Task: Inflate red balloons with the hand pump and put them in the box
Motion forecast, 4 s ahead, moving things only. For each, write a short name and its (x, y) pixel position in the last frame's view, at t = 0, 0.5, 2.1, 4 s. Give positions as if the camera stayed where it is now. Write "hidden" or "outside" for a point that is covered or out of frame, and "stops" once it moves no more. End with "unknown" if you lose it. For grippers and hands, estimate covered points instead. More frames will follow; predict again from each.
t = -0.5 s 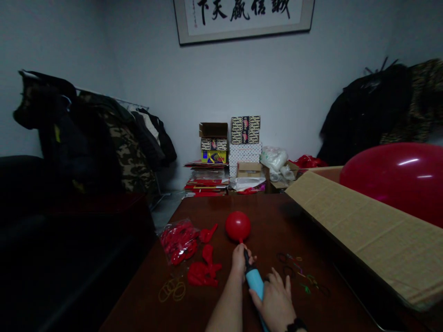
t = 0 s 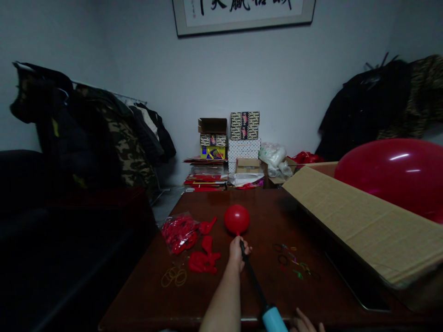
blue and black hand pump: (273, 319) (262, 296) (259, 288) (256, 281)

